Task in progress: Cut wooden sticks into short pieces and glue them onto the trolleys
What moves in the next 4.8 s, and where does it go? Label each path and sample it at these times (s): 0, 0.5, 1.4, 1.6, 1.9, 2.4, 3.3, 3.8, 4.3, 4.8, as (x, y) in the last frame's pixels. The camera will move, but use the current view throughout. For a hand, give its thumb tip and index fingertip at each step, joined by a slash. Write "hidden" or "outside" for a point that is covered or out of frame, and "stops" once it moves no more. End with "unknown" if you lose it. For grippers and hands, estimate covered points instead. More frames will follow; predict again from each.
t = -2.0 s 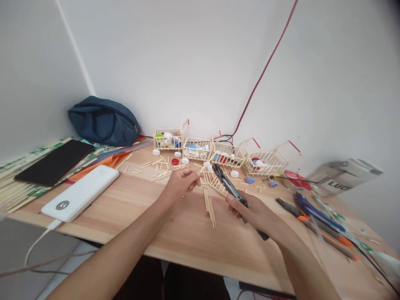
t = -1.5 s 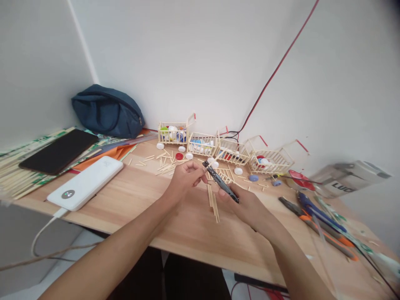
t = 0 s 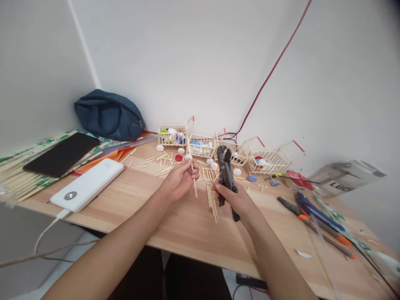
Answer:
black cutting pliers: (227, 175) (227, 172) (264, 174) (260, 176) (241, 177) (242, 178) (247, 178) (243, 176) stops
long wooden stick: (192, 169) (192, 155) (226, 204) (220, 223) (213, 233) (214, 240) (215, 229) (216, 227) (215, 229) (220, 230)
short wooden stick: hidden hidden hidden (218, 201) (224, 208) (225, 208) (224, 198) (222, 196) (224, 199) (225, 200)
left hand: (195, 160)/(194, 162) (198, 161)/(198, 159) (215, 207)/(215, 209) (218, 199)/(215, 202) (236, 205)/(224, 204) (236, 206)/(228, 211) (235, 200)/(231, 204) (230, 197)/(229, 201) (229, 199)/(234, 206) (233, 198)/(233, 200)
right hand: (214, 184)/(215, 188) (212, 188)/(216, 184) (248, 181)/(249, 177) (245, 187)/(243, 180) (229, 194)/(227, 187) (230, 193)/(228, 186) (233, 191)/(228, 183) (231, 189)/(226, 182) (230, 187)/(230, 188) (230, 185)/(228, 183)

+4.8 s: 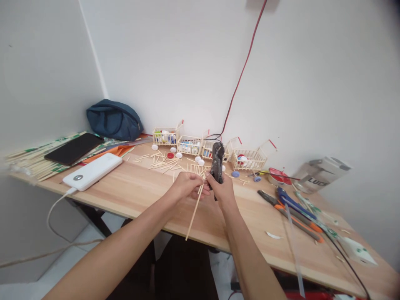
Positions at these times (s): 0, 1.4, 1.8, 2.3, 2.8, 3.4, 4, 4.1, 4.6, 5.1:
black cutting pliers: (217, 166) (230, 164) (232, 164) (237, 163) (209, 169) (206, 189) (201, 188) stops
long wooden stick: (196, 208) (196, 197) (195, 195) (201, 182) (188, 173) (189, 171) (200, 169) (200, 170) (201, 173) (200, 173)
short wooden stick: (201, 185) (207, 180) (207, 179) (205, 177) (184, 176) (184, 176) hidden hidden hidden hidden
left hand: (207, 183)/(207, 184) (205, 190)/(202, 193) (203, 191)/(200, 191) (194, 188)/(192, 191) (182, 181)/(180, 182) (187, 175)/(184, 178) (190, 180)/(185, 183) (189, 181)/(186, 184) (190, 180)/(189, 183) (192, 180)/(191, 183)
right hand: (205, 172)/(207, 173) (216, 169)/(215, 171) (216, 169)/(216, 171) (220, 167)/(221, 169) (206, 181)/(207, 184) (203, 198)/(207, 196) (197, 199)/(202, 193) (197, 199)/(203, 194) (196, 199)/(204, 199) (197, 197)/(205, 205)

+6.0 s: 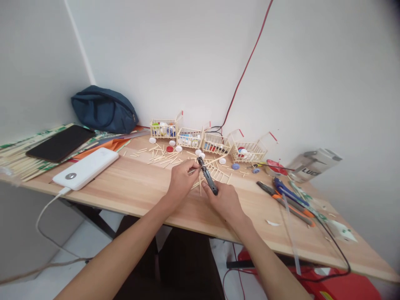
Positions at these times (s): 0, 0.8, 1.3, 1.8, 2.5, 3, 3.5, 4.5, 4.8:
black cutting pliers: (208, 177) (204, 175) (207, 172) (218, 167) (219, 169) (213, 177) (211, 191) stops
left hand: (197, 170)/(201, 171) (192, 168)/(194, 172) (193, 167)/(196, 166) (223, 210)/(217, 201) (216, 211)/(214, 210) (189, 175)/(190, 175) (189, 190)/(187, 194) stops
right hand: (204, 183)/(210, 194) (198, 183)/(206, 194) (203, 179)/(208, 191) (214, 162)/(208, 179) (211, 174)/(211, 190) (210, 187)/(216, 200) (210, 201)/(222, 216) (209, 200)/(221, 215) (210, 199)/(223, 214)

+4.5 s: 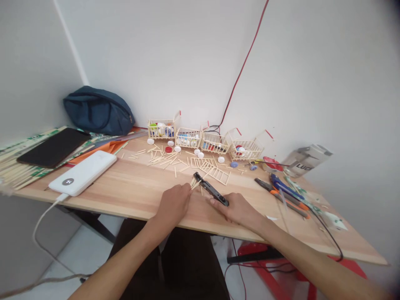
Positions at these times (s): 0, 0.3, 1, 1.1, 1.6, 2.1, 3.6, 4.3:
black cutting pliers: (211, 190) (212, 190) (217, 189) (223, 179) (230, 156) (233, 157) (234, 156) (242, 155)
long wooden stick: hidden hidden hidden hidden hidden (195, 167) (211, 181) (214, 178)
left hand: (189, 192)/(187, 195) (190, 192)/(188, 195) (189, 190)/(188, 196) (189, 185)/(189, 194) (189, 163)/(188, 164) (196, 163)/(195, 168) (219, 180)/(217, 187) (216, 183)/(214, 187)
right hand: (211, 199)/(223, 213) (211, 198)/(225, 212) (218, 198)/(230, 212) (221, 191)/(228, 205) (220, 161)/(215, 163) (222, 163)/(218, 165) (221, 166)/(219, 168) (227, 164)/(225, 166)

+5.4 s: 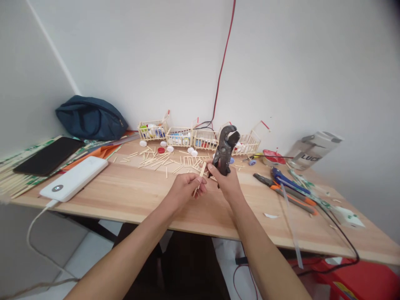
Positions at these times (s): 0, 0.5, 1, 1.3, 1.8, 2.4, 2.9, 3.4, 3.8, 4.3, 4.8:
black cutting pliers: (224, 152) (219, 157) (224, 153) (230, 152) (231, 152) (226, 153) (208, 159) (202, 182) (198, 182) (197, 184) (198, 186)
long wooden stick: (199, 180) (196, 179) (201, 178) (201, 175) (201, 176) (195, 172) (177, 158) (180, 161) (185, 159) (187, 161) (190, 165)
left hand: (207, 179)/(207, 185) (202, 179)/(202, 185) (204, 182)/(204, 186) (197, 182)/(195, 187) (193, 185)/(192, 183) (185, 183)/(186, 184) (175, 169)/(174, 171) (175, 169)/(177, 171) (180, 171)/(180, 172) (182, 173)/(179, 175) (183, 175)/(175, 171)
right hand: (209, 165)/(207, 163) (208, 168)/(205, 165) (208, 167)/(210, 169) (212, 164)/(213, 167) (212, 164)/(213, 166) (210, 164)/(212, 167) (204, 171)/(207, 174) (202, 194)/(206, 184) (199, 194)/(204, 182) (198, 198)/(200, 186) (197, 200)/(200, 191)

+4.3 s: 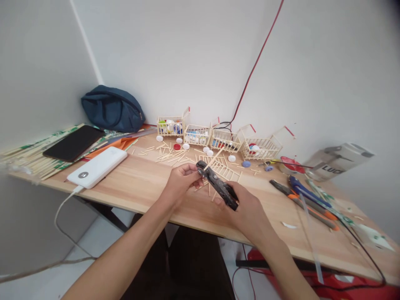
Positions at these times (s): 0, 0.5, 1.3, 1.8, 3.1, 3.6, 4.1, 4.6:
black cutting pliers: (218, 185) (219, 187) (218, 189) (219, 188) (203, 175) (205, 176) (208, 178) (205, 176)
long wooden stick: (212, 161) (215, 165) (215, 169) hidden hidden hidden hidden hidden
left hand: (207, 172)/(201, 174) (208, 174)/(198, 169) (209, 177)/(199, 169) (210, 177)/(201, 170) (193, 168)/(194, 178) (195, 169)/(196, 180) stops
right hand: (219, 199)/(220, 187) (218, 201)/(220, 192) (220, 200)/(218, 202) (221, 201)/(226, 214) (203, 182)/(211, 197) (208, 185)/(211, 201) stops

